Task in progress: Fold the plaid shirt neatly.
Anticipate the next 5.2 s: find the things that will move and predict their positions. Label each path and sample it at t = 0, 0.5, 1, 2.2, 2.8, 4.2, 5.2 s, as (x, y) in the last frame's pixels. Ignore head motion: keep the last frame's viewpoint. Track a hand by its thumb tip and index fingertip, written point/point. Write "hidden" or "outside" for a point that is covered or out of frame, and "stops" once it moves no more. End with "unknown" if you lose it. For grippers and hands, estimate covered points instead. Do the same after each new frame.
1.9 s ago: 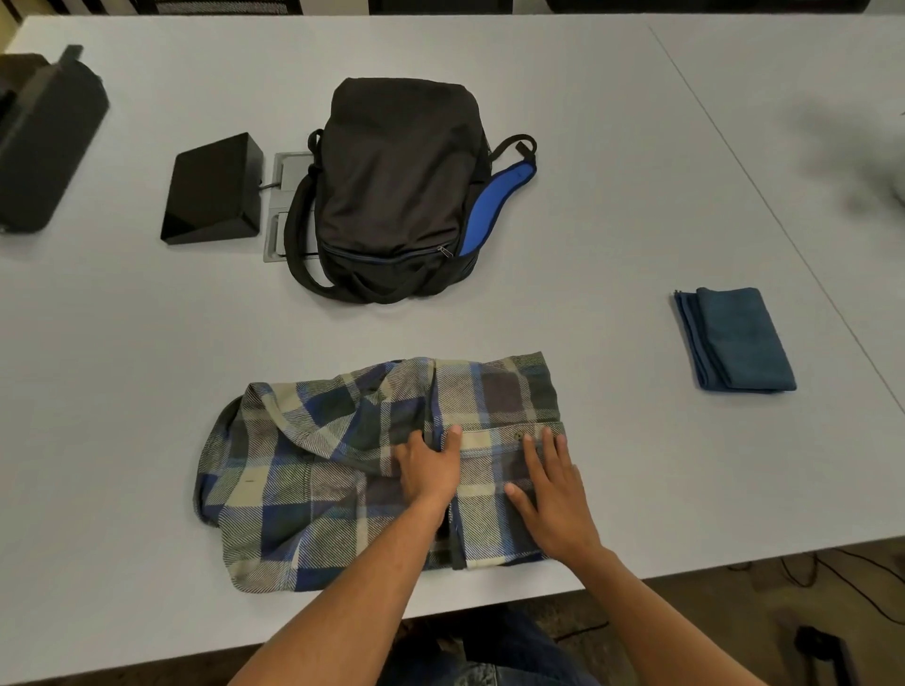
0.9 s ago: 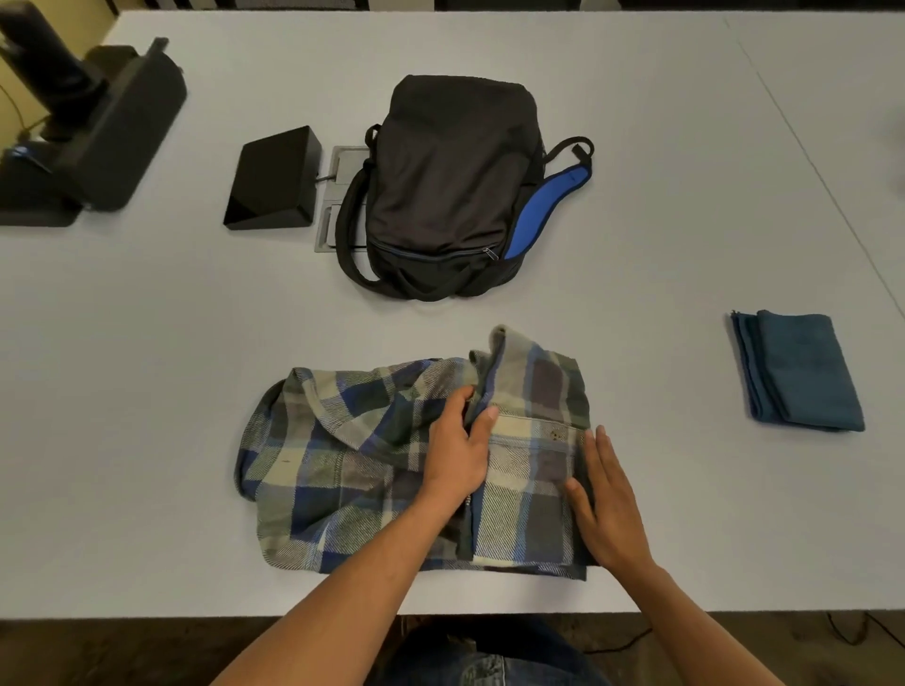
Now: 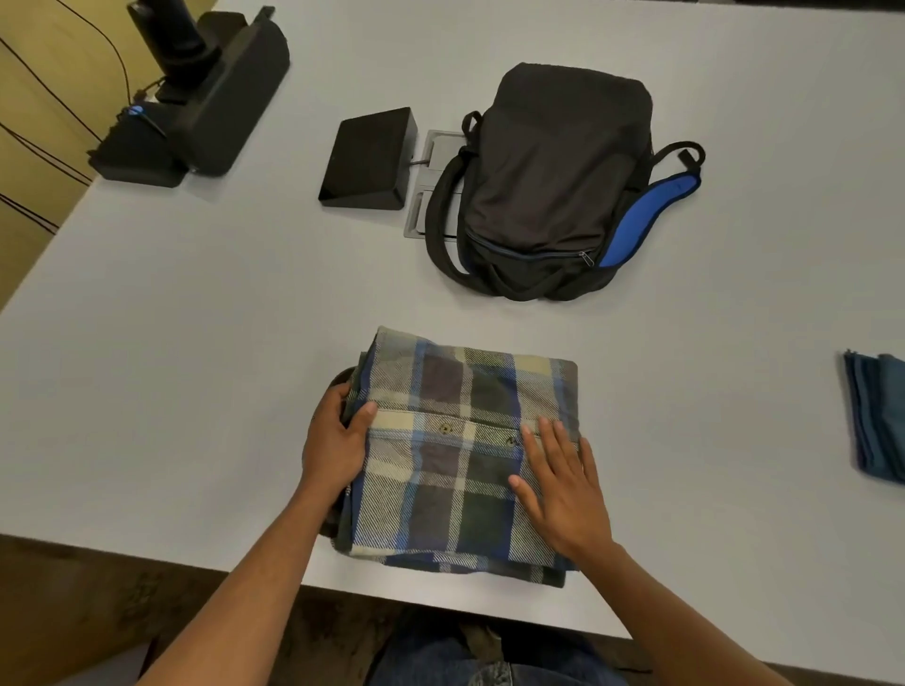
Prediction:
green and blue plaid shirt: (460, 455) (452, 461) (450, 463) (452, 461) (450, 460) (422, 458) (380, 446)
left hand: (372, 401)/(364, 386) (357, 418)/(350, 392) (407, 425)/(409, 382) (428, 409)/(406, 366) (428, 486)/(420, 439) (499, 403)/(485, 381) (346, 365)/(348, 336)
right hand: (513, 476)/(528, 427) (500, 481)/(518, 433) (498, 482)/(516, 437) (501, 402)/(527, 361) (513, 502)/(541, 456) (472, 433)/(496, 403) (320, 530)/(347, 466)

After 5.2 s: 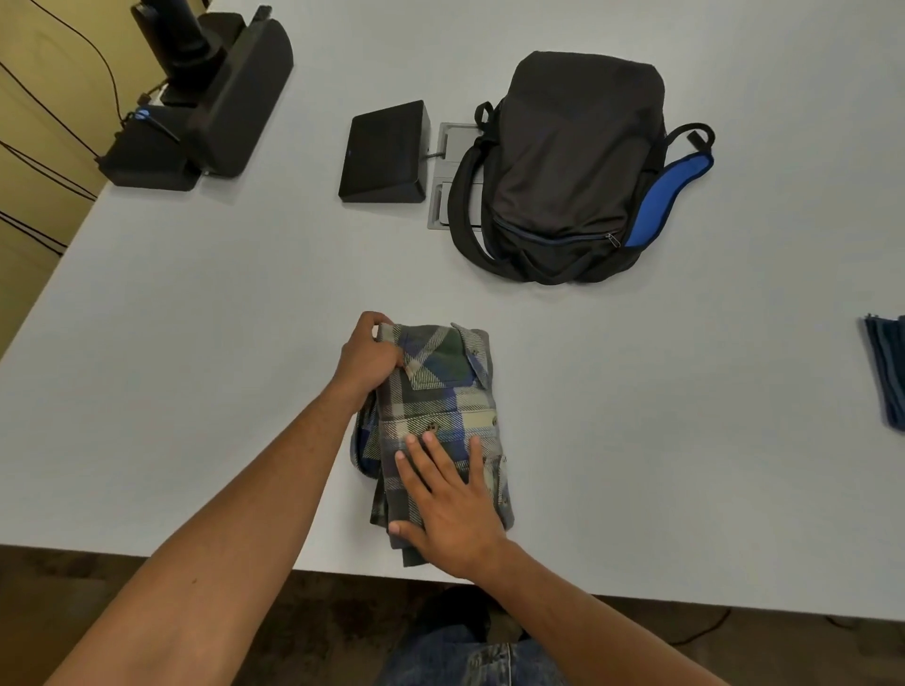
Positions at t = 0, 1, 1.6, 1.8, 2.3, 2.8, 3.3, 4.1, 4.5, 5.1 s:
green and blue plaid shirt: (438, 431) (437, 420) (448, 447) (454, 451) (453, 449) (459, 474) (532, 415) (589, 409) (593, 424) (591, 430)
left hand: (399, 354)/(397, 325) (433, 328)/(429, 322) (415, 351)/(404, 355) (405, 362)/(396, 365) (461, 366)/(452, 320) (419, 421)/(430, 379) (463, 392)/(477, 326) (513, 459)/(507, 421) (501, 397)/(497, 399) (500, 374)/(516, 385)
right hand: (389, 517)/(406, 454) (371, 516)/(396, 461) (528, 470)/(553, 460) (536, 467)/(539, 490) (507, 484)/(520, 488) (527, 502)/(549, 481) (606, 432)/(621, 386) (651, 489)/(675, 447) (678, 442)/(692, 440) (693, 419)/(689, 428)

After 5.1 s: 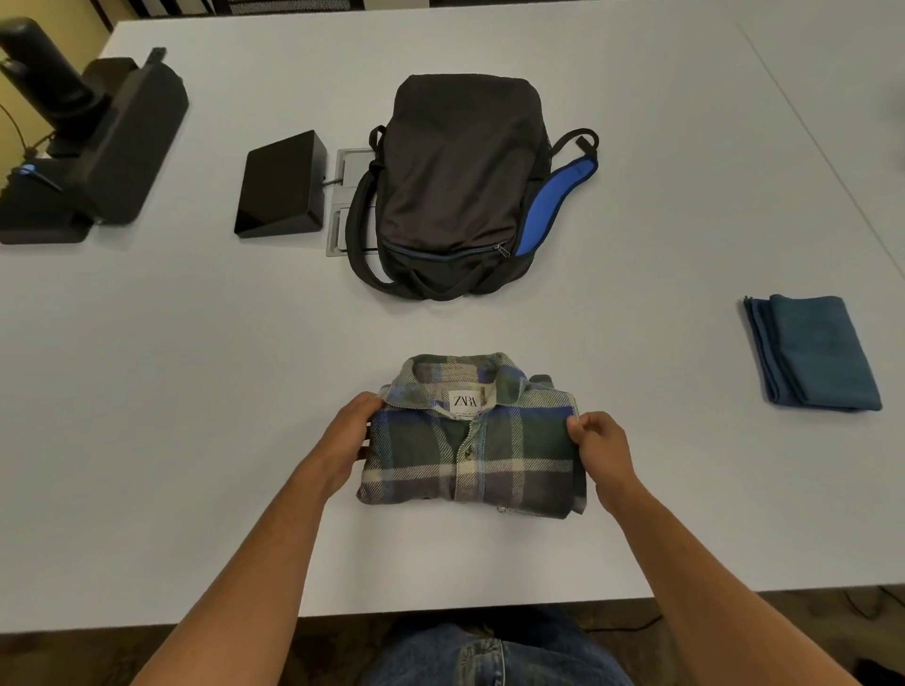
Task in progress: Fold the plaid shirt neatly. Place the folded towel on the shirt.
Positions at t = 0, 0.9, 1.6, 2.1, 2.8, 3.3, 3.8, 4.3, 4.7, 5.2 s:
green and blue plaid shirt: (474, 443) (467, 450) (463, 448) (465, 450) (467, 449) (470, 449) (486, 465) (564, 428) (640, 388) (650, 393)
left hand: (376, 399)/(396, 407) (394, 420)/(406, 426) (354, 410)/(358, 413) (384, 401)/(395, 402) (395, 408)/(391, 391) (393, 404)/(395, 441) (413, 408)/(431, 438) (493, 361)/(491, 397) (570, 328)/(561, 361) (578, 334)/(550, 335)
right hand: (574, 419)/(572, 428) (536, 430)/(553, 398) (539, 428)/(552, 397) (538, 430)/(552, 397) (526, 433)/(548, 398) (536, 437)/(571, 434) (563, 447)/(577, 450) (671, 412)/(665, 417) (753, 373)/(740, 377) (758, 367)/(746, 373)

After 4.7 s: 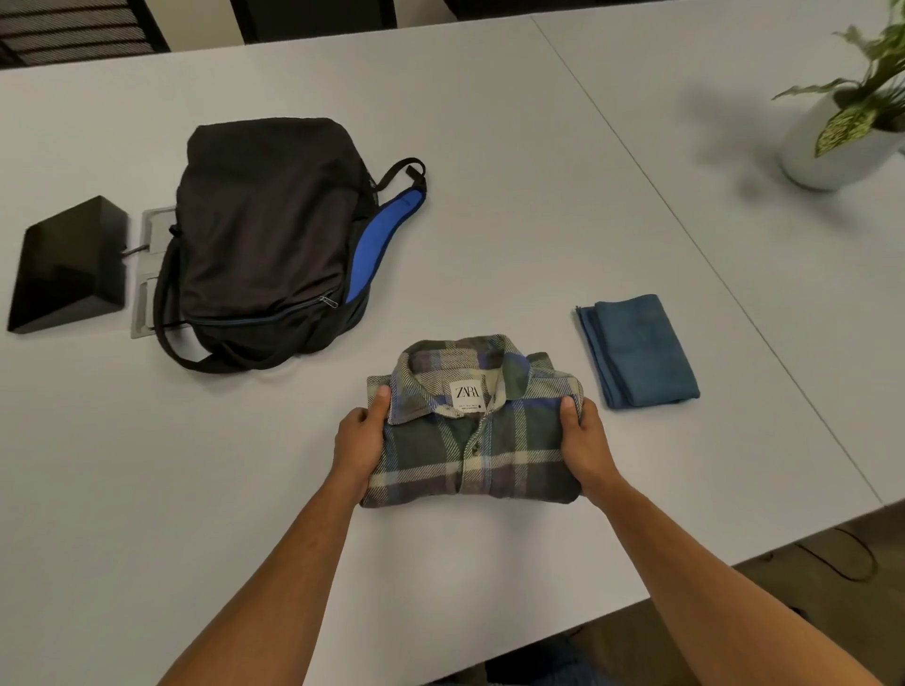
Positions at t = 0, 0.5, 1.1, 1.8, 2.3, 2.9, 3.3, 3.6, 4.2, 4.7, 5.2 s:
green and blue plaid shirt: (474, 429) (489, 428) (491, 432) (491, 432) (491, 432) (491, 432) (491, 432) (484, 421) (419, 425) (346, 448) (365, 463)
folded blue towel: (638, 352) (638, 352) (634, 355) (643, 328) (553, 343) (495, 404) (494, 433) (490, 439) (432, 440) (358, 461) (376, 476)
left hand: (383, 385)/(391, 416) (397, 388)/(376, 390) (501, 425)/(477, 389) (486, 413)/(477, 385) (518, 443)/(513, 404) (388, 378)/(424, 370) (457, 419)/(414, 393) (456, 425)/(381, 415) (358, 445)/(324, 433) (249, 474)/(226, 465) (240, 461)/(198, 440)
right hand: (566, 397)/(565, 397) (579, 385)/(577, 387) (657, 373)/(695, 395) (668, 338)/(677, 319) (603, 329)/(593, 314) (554, 374)/(532, 371) (539, 396)/(557, 374) (543, 410)/(562, 396) (465, 416)/(474, 389) (353, 443)/(382, 413) (359, 425)/(406, 398)

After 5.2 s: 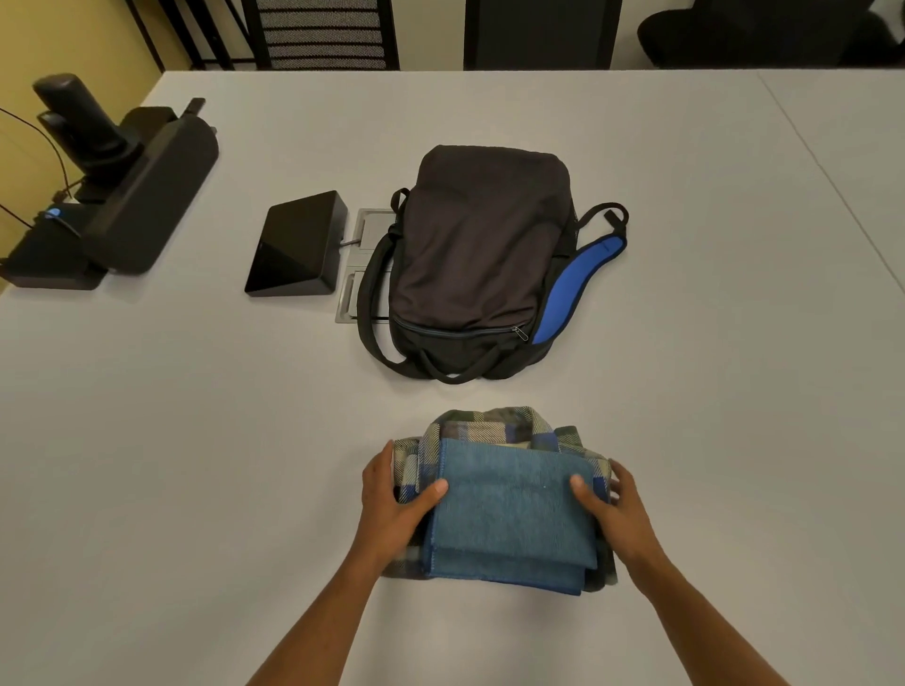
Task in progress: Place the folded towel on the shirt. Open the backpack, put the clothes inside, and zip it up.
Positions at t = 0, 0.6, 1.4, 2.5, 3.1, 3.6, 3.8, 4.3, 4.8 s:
green and blue plaid shirt: (498, 495) (497, 468) stops
black backpack with blue straps: (482, 260) (482, 260) (483, 259) (490, 278) (490, 276) (490, 276) (487, 274) (484, 271) (489, 264)
left hand: (446, 480)/(398, 441) (404, 385)/(385, 380) (408, 299)/(408, 304) (384, 291)/(391, 286) (388, 245)/(397, 252) (379, 253)/(386, 257) (380, 269)/(383, 273) (369, 322)/(369, 315) (387, 380)/(389, 377)
right hand: (574, 483)/(598, 458) (535, 373)/(557, 345) (523, 355)/(542, 324) stops

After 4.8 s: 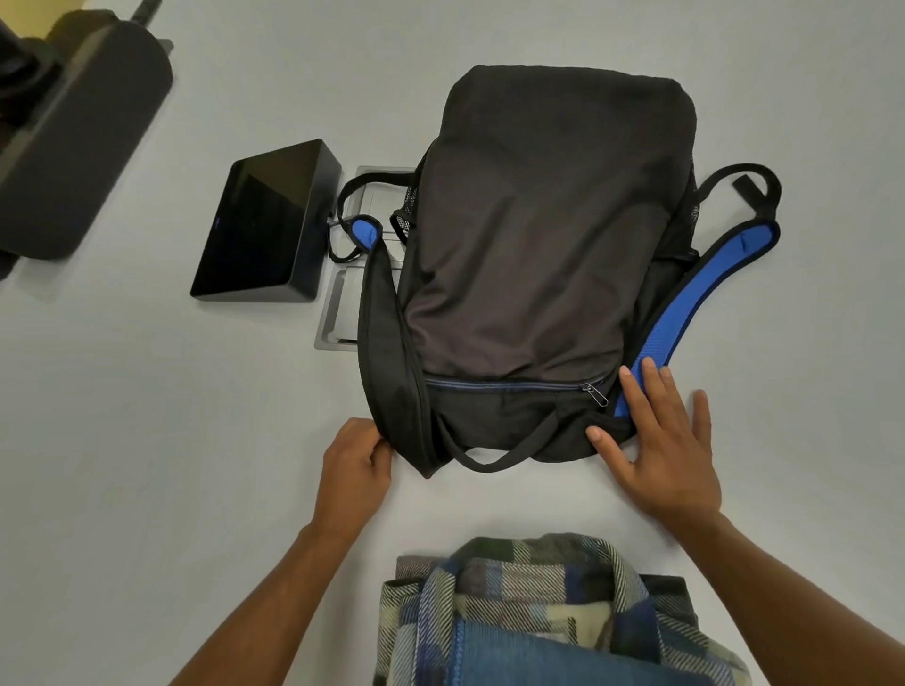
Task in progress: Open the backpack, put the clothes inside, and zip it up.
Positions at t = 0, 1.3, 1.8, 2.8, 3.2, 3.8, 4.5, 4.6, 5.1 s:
left hand: (385, 445)/(386, 443) (441, 368)/(422, 350) (438, 354)/(450, 323) (439, 351)/(446, 315) stops
right hand: (595, 428)/(627, 371) (585, 437)/(628, 371) (584, 437)/(626, 369) (412, 414)/(426, 426) (424, 418)/(437, 424) (431, 418)/(436, 425) (513, 449)/(530, 475) (525, 451)/(541, 477) (581, 461)/(599, 480)

